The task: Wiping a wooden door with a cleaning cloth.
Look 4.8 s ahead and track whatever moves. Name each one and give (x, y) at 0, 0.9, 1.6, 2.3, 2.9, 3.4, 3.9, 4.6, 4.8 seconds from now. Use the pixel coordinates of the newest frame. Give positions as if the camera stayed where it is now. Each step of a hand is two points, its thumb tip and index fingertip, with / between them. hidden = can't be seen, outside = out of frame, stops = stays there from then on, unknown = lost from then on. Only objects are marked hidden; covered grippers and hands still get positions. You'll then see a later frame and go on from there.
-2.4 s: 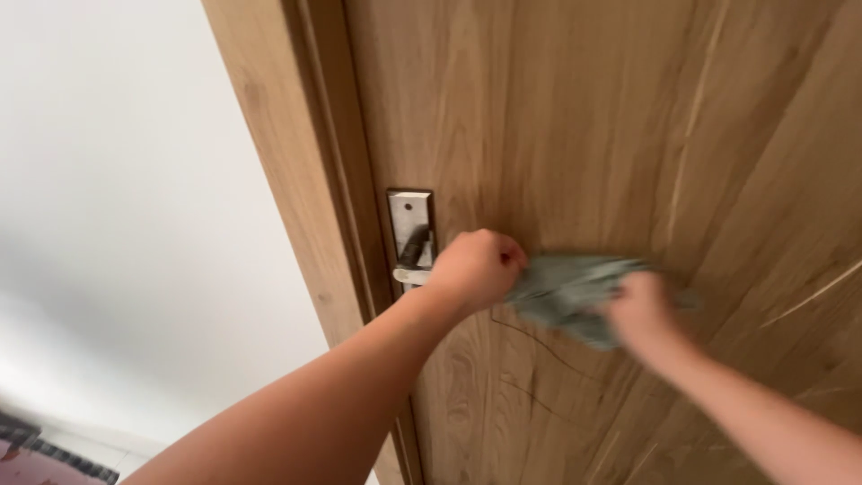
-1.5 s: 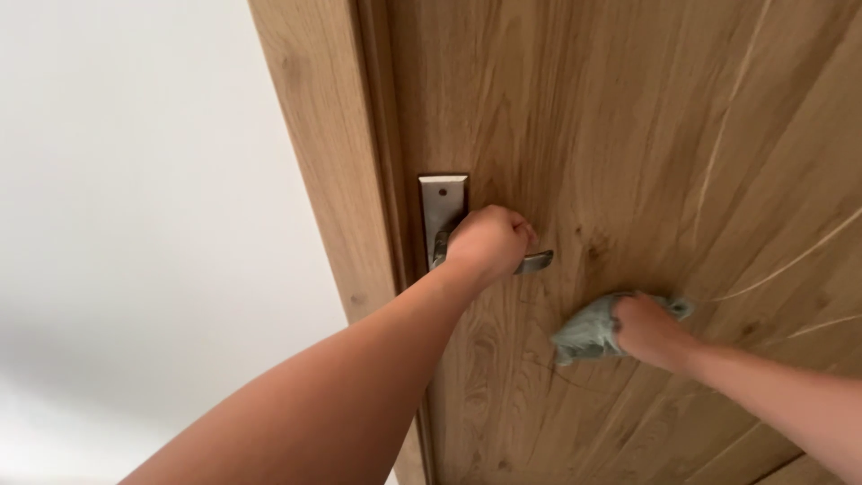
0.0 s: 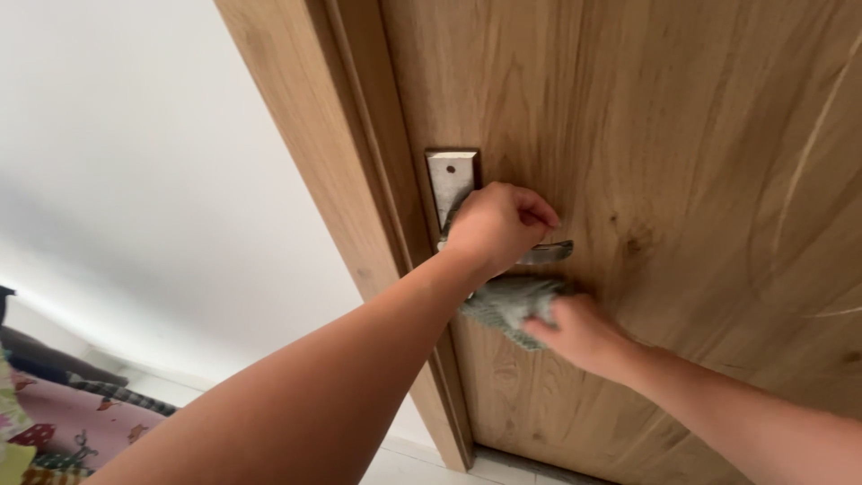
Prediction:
green cleaning cloth: (515, 307) (684, 369) (679, 374) (702, 350) (745, 384) (793, 408) (846, 410) outside outside
left hand: (538, 230)/(549, 225) (556, 233)/(549, 237) (572, 242)/(546, 251) (675, 279)/(672, 285) (683, 281)/(668, 277) (683, 284)/(667, 275) (691, 284)/(669, 284) stops
right hand: (535, 333)/(565, 342) (709, 374)/(722, 372) (702, 386)/(723, 388) (721, 346)/(740, 351) (777, 384)/(797, 396) (805, 405)/(844, 425) (856, 422)/outside outside outside

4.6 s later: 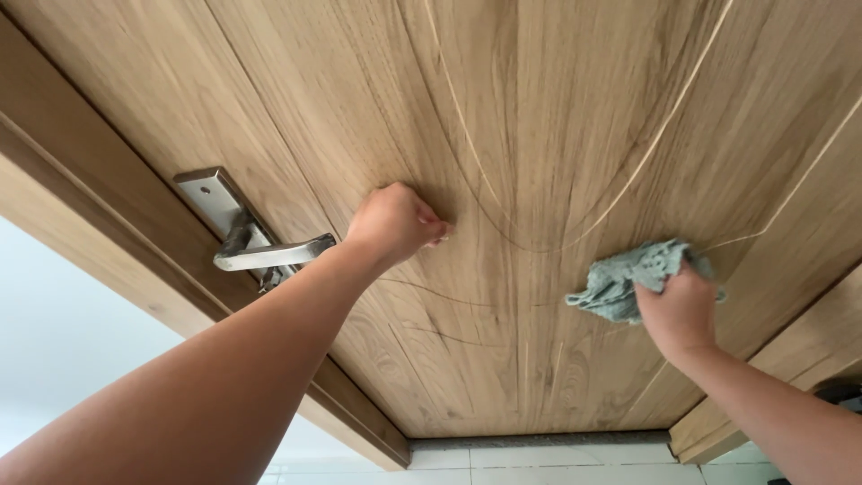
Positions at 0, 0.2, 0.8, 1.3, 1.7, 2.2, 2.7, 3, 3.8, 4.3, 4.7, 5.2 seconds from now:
green cleaning cloth: (636, 279) (672, 265) (697, 243) (761, 231) (794, 250) (845, 228) (818, 125) (707, 142) (839, 32) outside (750, 44) (805, 91)
left hand: (444, 230)/(435, 235) (443, 232)/(434, 236) (445, 233)/(436, 237) (447, 234)/(437, 240) (444, 239)/(434, 245) (443, 246)/(434, 252) (441, 241)/(431, 248) (439, 243)/(429, 250) (439, 246)/(427, 252) (429, 228)/(431, 223) (436, 180)/(425, 154) (432, 162)/(414, 140)
right hand: (641, 277)/(654, 279) (679, 259)/(692, 278) (717, 251)/(737, 229) (812, 229)/outside (817, 248)/(797, 237) (829, 218)/outside (753, 160)/(824, 105) (641, 183)/(697, 126) (798, 94)/outside (688, 69)/(735, 1) (692, 105)/(730, 47) (691, 151)/(736, 74)

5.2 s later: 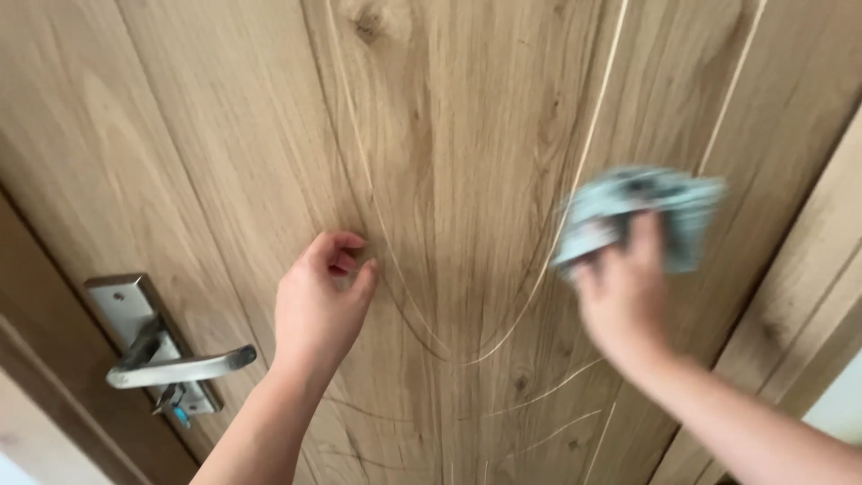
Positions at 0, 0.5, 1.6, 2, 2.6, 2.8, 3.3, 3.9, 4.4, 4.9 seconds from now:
green cleaning cloth: (638, 216) (635, 229) (490, 134) (378, 190) (359, 227) (353, 129) (250, 91) (225, 156) (291, 158) (231, 77)
left hand: (371, 265)/(355, 246) (316, 286)/(316, 281) (274, 307)/(279, 299) (274, 306)/(279, 298) (282, 309)/(283, 307) (284, 309)/(285, 307) (283, 316)/(285, 315) (288, 331)/(277, 338) (290, 346)/(277, 348) (290, 347)/(281, 346)
right hand: (575, 254)/(595, 201) (594, 263)/(598, 232) (450, 175)/(448, 116) (379, 240)/(359, 201) (368, 241)/(326, 205) (372, 158)/(353, 55) (238, 152)/(180, 40) (218, 207)/(148, 148) (283, 174)/(232, 159) (233, 95)/(167, 70)

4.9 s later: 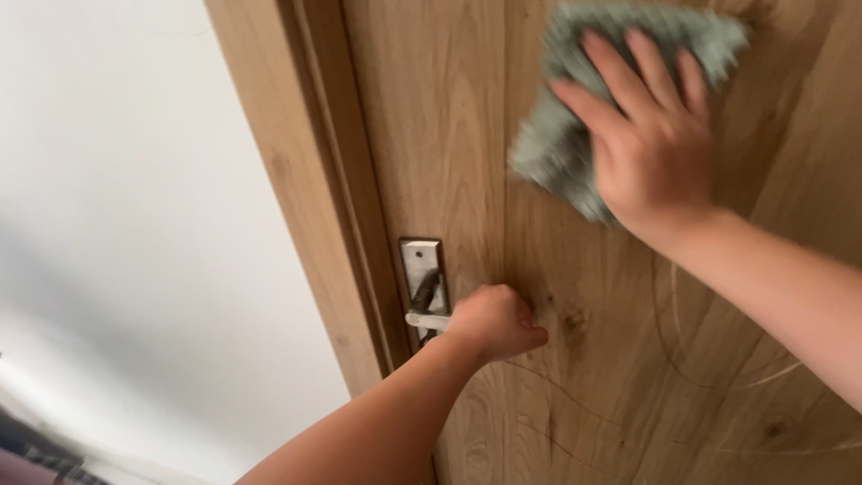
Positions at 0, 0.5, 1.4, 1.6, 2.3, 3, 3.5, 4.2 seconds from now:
green cleaning cloth: (613, 101) (511, 157) (527, 169) (499, 234) (516, 222) (704, 87) (634, 55) (634, 106)
left hand: (540, 337)/(525, 333) (538, 345)/(519, 342) (541, 349)/(522, 339) (536, 352)/(521, 339) (536, 350)/(526, 338) (530, 353)/(524, 343) stops
right hand: (604, 115)/(562, 90) (524, 173)/(470, 164) (523, 188)/(476, 183) (507, 269)/(473, 262) (530, 242)/(495, 241) (742, 63)/outside (653, 46)/outside (637, 116)/(600, 71)

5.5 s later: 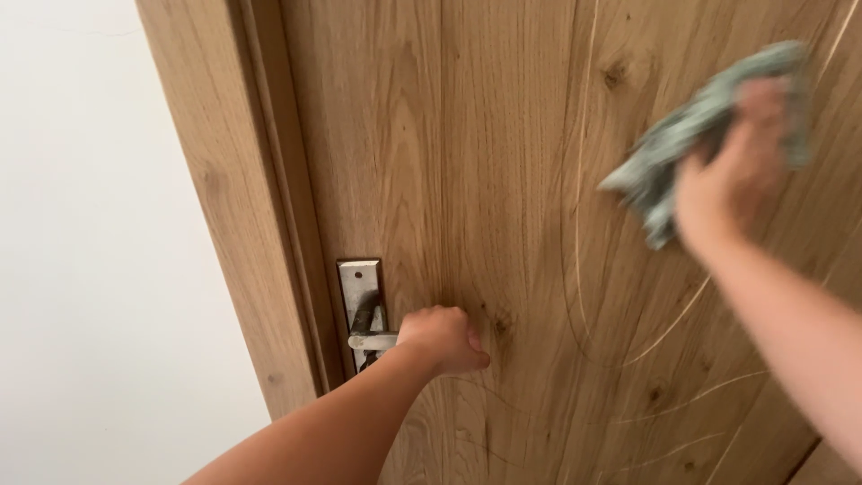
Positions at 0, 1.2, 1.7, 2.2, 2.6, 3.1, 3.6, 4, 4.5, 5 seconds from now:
green cleaning cloth: (700, 135) outside outside outside outside outside outside outside outside outside
left hand: (477, 365)/(467, 358) (672, 369)/(662, 368) (756, 415)/(742, 411) (761, 431)/(746, 428) (758, 454)/(742, 450) outside outside outside outside outside
right hand: (700, 150)/(763, 94) outside outside (861, 195)/outside outside outside outside outside outside outside

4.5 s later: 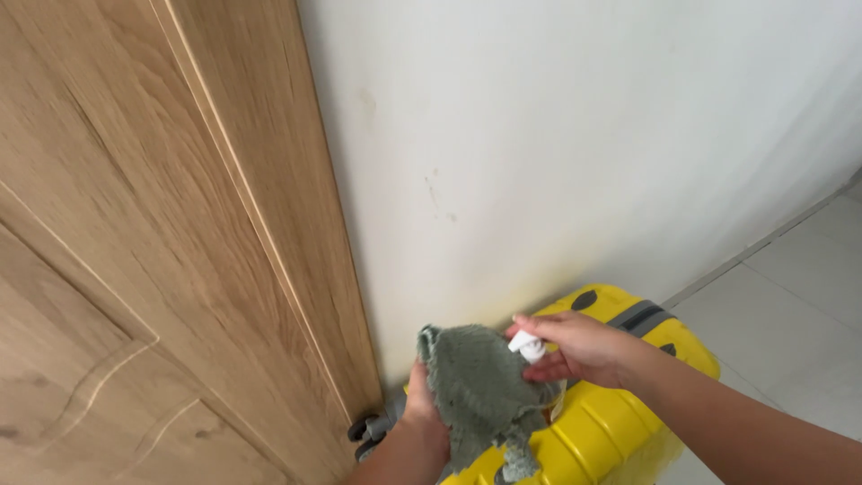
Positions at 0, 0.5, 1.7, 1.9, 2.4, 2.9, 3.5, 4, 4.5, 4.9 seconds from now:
green cleaning cloth: (481, 393) (476, 347) (474, 344) (475, 348) (478, 354) (474, 356) (481, 354) (466, 365) outside hidden
clear pump bottle with purple label: (544, 384) (536, 375) (533, 374) (532, 379) (535, 381) (530, 373) (517, 340) (514, 338) (502, 363) (502, 363)
left hand: (428, 349)/(487, 344) (435, 300)/(482, 303) (434, 301)/(474, 305) (438, 303)/(476, 306) (445, 298)/(482, 304) (437, 302)/(475, 309) (439, 307)/(476, 313) (425, 319)/(461, 323) outside unknown
right hand: (521, 316)/(511, 338) (515, 296)/(509, 315) (503, 301)/(500, 317) (501, 305)/(500, 319) (499, 309)/(496, 319) (493, 336)/(492, 319) (525, 318)/(475, 306) (526, 310)/(487, 282) (529, 271)/(510, 265) (320, 340)/(304, 360)

